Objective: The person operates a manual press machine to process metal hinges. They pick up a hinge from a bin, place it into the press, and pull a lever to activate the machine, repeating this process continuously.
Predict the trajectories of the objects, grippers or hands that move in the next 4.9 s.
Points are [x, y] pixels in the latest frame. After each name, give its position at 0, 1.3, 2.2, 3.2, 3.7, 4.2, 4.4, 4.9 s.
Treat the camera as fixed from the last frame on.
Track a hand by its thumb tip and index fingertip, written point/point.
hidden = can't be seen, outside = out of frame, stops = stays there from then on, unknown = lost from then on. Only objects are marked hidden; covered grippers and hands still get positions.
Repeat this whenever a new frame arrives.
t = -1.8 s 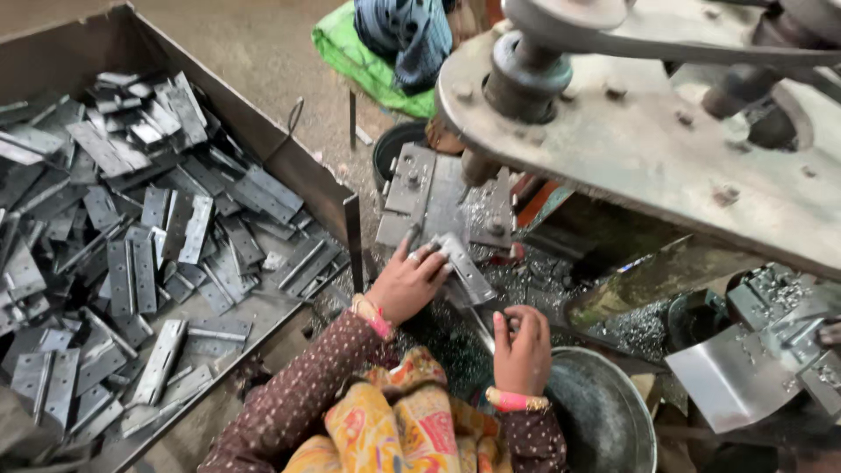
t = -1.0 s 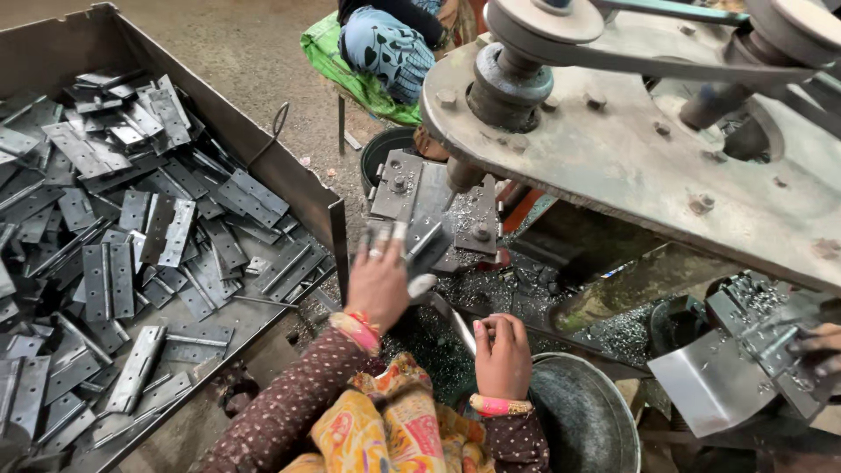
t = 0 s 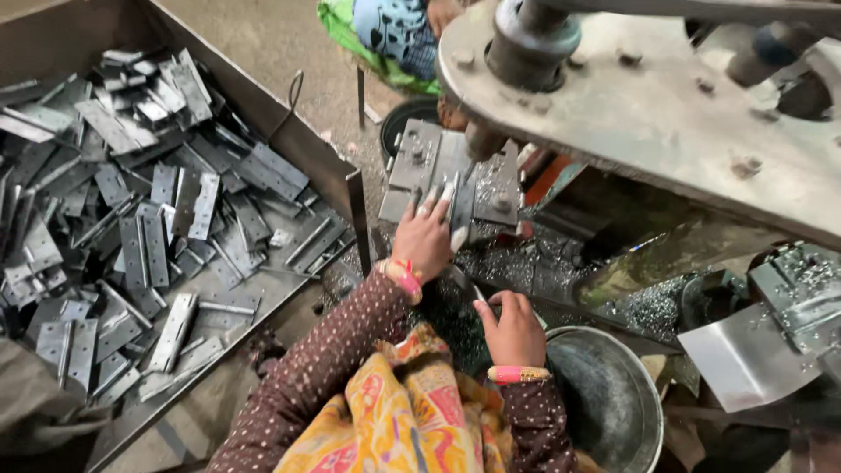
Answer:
steel butt hinge: [457, 200] [451, 154] stops
steel butt hinge: [173, 332] [173, 332] [173, 332] [196, 315] [443, 200] [458, 215] [456, 197] [450, 177]
bent metal press lever: [476, 294] [467, 306] [483, 319] [496, 315] [486, 307] [484, 299] [481, 301] [484, 294]
left hand: [457, 233]/[444, 221] [449, 203]/[442, 202] [426, 239]/[421, 227] [200, 331]/[202, 322] [443, 236]/[432, 209] [455, 248]/[444, 231] [444, 236]/[442, 225] [446, 212]/[441, 206]
right hand: [480, 309]/[498, 306] [465, 329]/[488, 330] [482, 344]/[503, 347] [488, 335]/[511, 341] [482, 331]/[508, 334] [479, 323]/[508, 326] [471, 331]/[496, 337] [477, 316]/[503, 319]

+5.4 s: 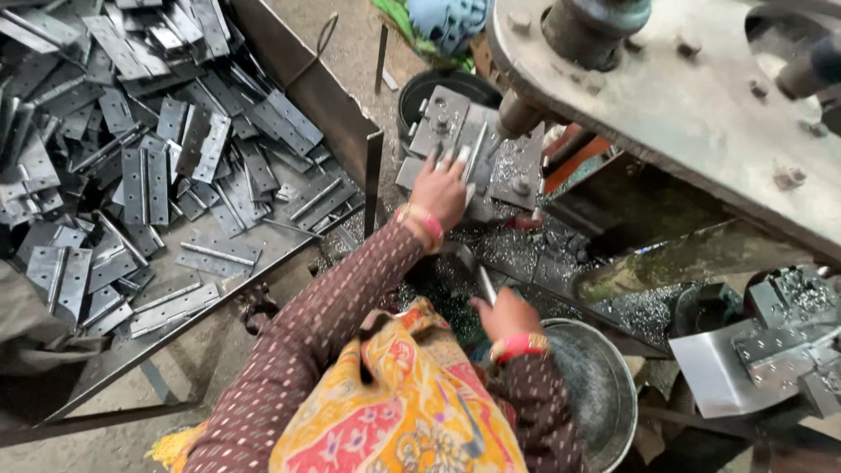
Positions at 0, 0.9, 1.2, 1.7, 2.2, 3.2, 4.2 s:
steel butt hinge: [476, 150] [477, 139] [481, 128] [489, 135] [485, 130] [455, 170] [473, 149]
bent metal press lever: [485, 282] [470, 292] [488, 281] [491, 288] [491, 280] [488, 279] [474, 286]
left hand: [468, 190]/[460, 184] [462, 199]/[457, 198] [468, 168]/[462, 167] [474, 171]/[464, 170] [472, 184]/[461, 183] [451, 208]/[435, 172] [463, 188]/[456, 183]
right hand: [472, 309]/[497, 314] [465, 321]/[485, 327] [478, 301]/[501, 303] [480, 308]/[499, 309] [488, 293]/[504, 300] [497, 276]/[512, 279] [471, 307]/[492, 308]

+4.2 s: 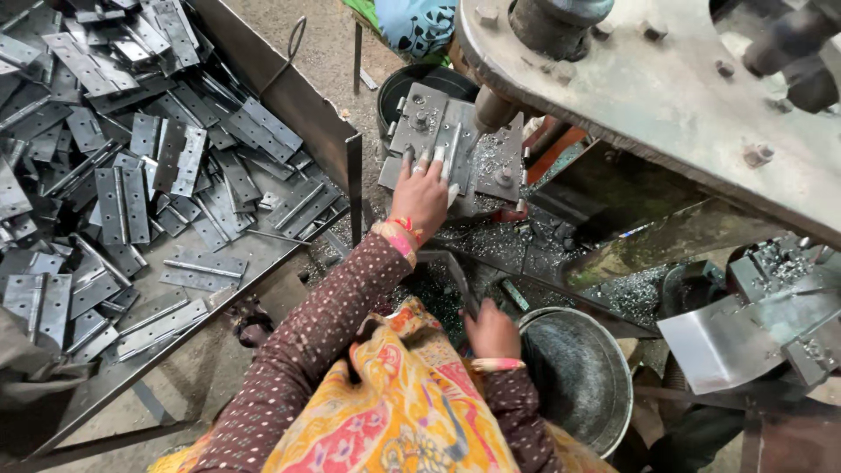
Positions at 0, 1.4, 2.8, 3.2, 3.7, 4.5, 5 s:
steel butt hinge: [453, 151] [454, 142] [468, 132] [468, 132] [468, 132] [468, 132] hidden
steel butt hinge: hidden hidden [100, 309] [176, 268] [446, 173] [457, 181] [458, 155]
bent metal press lever: [464, 288] [469, 285] [484, 291] [474, 301] [475, 298] [468, 307] [463, 299]
olive-grey cloth: [29, 368] [29, 368] [29, 368] outside [62, 328] stops
left hand: [445, 191]/[438, 186] [437, 188]/[441, 177] [140, 310]/[130, 294] [183, 281]/[177, 270] [438, 195]/[432, 156] [441, 217]/[438, 208] [446, 194]/[442, 183]
right hand: [462, 309]/[483, 308] [461, 305]/[484, 307] [479, 320]/[504, 326] [468, 325]/[494, 331] [470, 325]/[495, 327] [461, 329]/[481, 335] [461, 320]/[484, 327]

